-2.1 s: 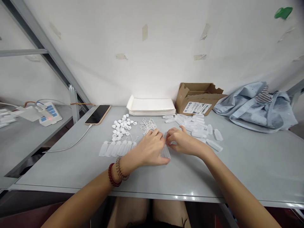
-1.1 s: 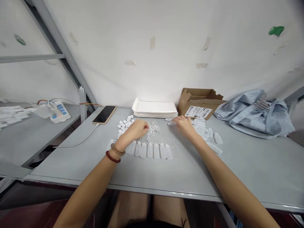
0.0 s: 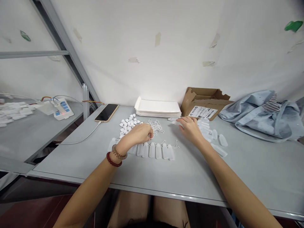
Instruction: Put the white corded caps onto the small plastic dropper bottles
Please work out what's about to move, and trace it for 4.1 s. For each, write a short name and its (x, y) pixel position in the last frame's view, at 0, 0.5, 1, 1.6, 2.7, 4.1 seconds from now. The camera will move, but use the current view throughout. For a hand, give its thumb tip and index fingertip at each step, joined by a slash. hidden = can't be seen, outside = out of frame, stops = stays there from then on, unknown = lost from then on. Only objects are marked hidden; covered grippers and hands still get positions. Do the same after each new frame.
translucent plastic dropper bottle: (176, 124) (174, 122) (170, 125) (168, 127) (166, 127) (171, 127)
white corded cap: (152, 134) (154, 117) (151, 112) (163, 126) (164, 126) (169, 120)
left hand: (147, 138)/(151, 141) (155, 118)/(154, 118) (152, 112)/(152, 111) (165, 126)/(163, 127) (166, 127)/(168, 124) (168, 129)/(170, 120)
right hand: (182, 125)/(175, 122) (177, 126)/(172, 121) (173, 128)/(169, 124) (169, 131)/(167, 126) (169, 132)/(165, 125) (172, 127)/(168, 121)

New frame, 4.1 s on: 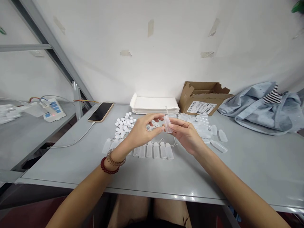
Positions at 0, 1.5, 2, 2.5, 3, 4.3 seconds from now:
translucent plastic dropper bottle: (168, 125) (165, 128) (170, 133) (175, 144) (178, 140) (179, 147)
white corded cap: (166, 117) (165, 121) (169, 124) (174, 136) (177, 131) (177, 138)
left hand: (165, 127)/(167, 117) (165, 132)/(169, 121) (172, 138)/(172, 124) (178, 152)/(177, 138) (179, 147)/(181, 132) (182, 158)/(179, 141)
right hand: (169, 125)/(165, 119) (170, 123)/(167, 121) (169, 126)/(170, 124) (183, 132)/(177, 120) (177, 132)/(172, 129) (179, 140)/(178, 141)

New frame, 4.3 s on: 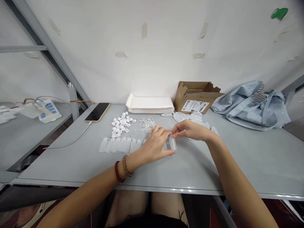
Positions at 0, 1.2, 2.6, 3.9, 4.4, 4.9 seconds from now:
translucent plastic dropper bottle: (173, 143) (170, 149) stops
white corded cap: (171, 134) (168, 142) (166, 140) stops
translucent plastic dropper bottle: hidden hidden (180, 120) (162, 128) (160, 126) (158, 128)
white corded cap: hidden hidden (146, 121) (159, 127) (159, 127) (156, 127)
left hand: (176, 153)/(173, 137) (173, 156)/(167, 144) (146, 123)/(148, 126) (160, 129)/(162, 127) (160, 129)/(161, 128) (162, 130)/(159, 129)
right hand: (173, 137)/(172, 138) (176, 143)/(173, 146) (181, 119)/(179, 122) (163, 129)/(159, 126) (164, 129)/(158, 121) (163, 132)/(154, 128)

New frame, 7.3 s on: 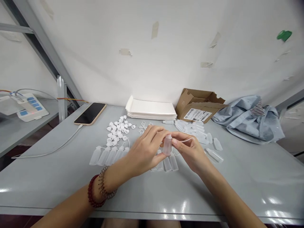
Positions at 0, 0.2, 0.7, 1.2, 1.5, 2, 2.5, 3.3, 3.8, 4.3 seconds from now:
translucent plastic dropper bottle: (167, 146) (167, 146) (170, 147) (177, 149) (184, 150) (182, 162) stops
white corded cap: (169, 137) (169, 137) (170, 138) (178, 140) (182, 140) (180, 154) (179, 155) stops
left hand: (167, 148)/(172, 136) (166, 146)/(171, 136) (175, 158)/(173, 137) (182, 159)/(180, 142) (187, 160)/(184, 143) (187, 175)/(180, 156) (186, 175)/(177, 160) (186, 155)/(171, 141) (156, 126)/(151, 123) unknown
right hand: (171, 141)/(164, 136) (170, 139)/(163, 136) (171, 139)/(164, 137) (186, 140)/(182, 142) (194, 148)/(193, 149) (194, 158)/(193, 160) (192, 159)/(189, 161) (187, 146)/(187, 150) (186, 141)/(187, 144) (184, 142)/(185, 145)

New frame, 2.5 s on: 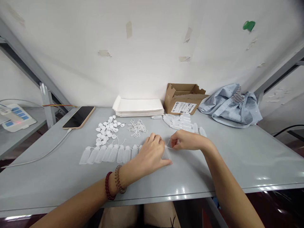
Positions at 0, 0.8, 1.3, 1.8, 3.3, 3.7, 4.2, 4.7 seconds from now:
translucent plastic dropper bottle: hidden hidden hidden hidden (179, 131) (166, 125) (156, 129) (152, 133)
white corded cap: hidden hidden hidden hidden (138, 130) (133, 118) (120, 104) (132, 111)
left hand: (172, 163)/(164, 150) (167, 144)/(156, 133) (140, 121)/(136, 119) unknown
right hand: (177, 148)/(174, 150) (171, 137)/(172, 140) (170, 132)/(172, 135) (169, 133)/(171, 136) (179, 134)/(178, 134) (165, 128)/(165, 126) (156, 132)/(155, 129) (153, 133)/(151, 122)

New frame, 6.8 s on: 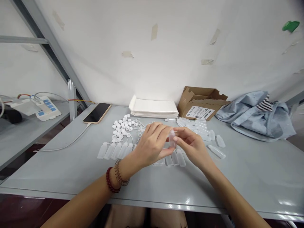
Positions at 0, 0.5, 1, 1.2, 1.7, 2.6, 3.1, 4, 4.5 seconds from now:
translucent plastic dropper bottle: (172, 140) (177, 146) (181, 151) (181, 150) (190, 155) (185, 159) stops
white corded cap: (172, 133) (177, 138) (180, 142) (180, 141) (187, 147) (184, 151) stops
white corded cap: hidden hidden hidden hidden hidden hidden hidden (148, 126) (152, 117)
left hand: (173, 143)/(176, 131) (177, 152)/(181, 136) (182, 158)/(181, 142) (185, 158)/(181, 144) (198, 166)/(188, 151) (193, 169)/(182, 154) (191, 152)/(179, 143) (146, 126)/(148, 128) (149, 120)/(151, 120)
right hand: (173, 136)/(172, 133) (177, 138)/(176, 136) (179, 142)/(182, 148) (185, 143)/(183, 148) (197, 150)/(194, 154) (192, 152)/(188, 154) (192, 143)/(190, 148) (190, 133)/(185, 131) (188, 130)/(186, 127)

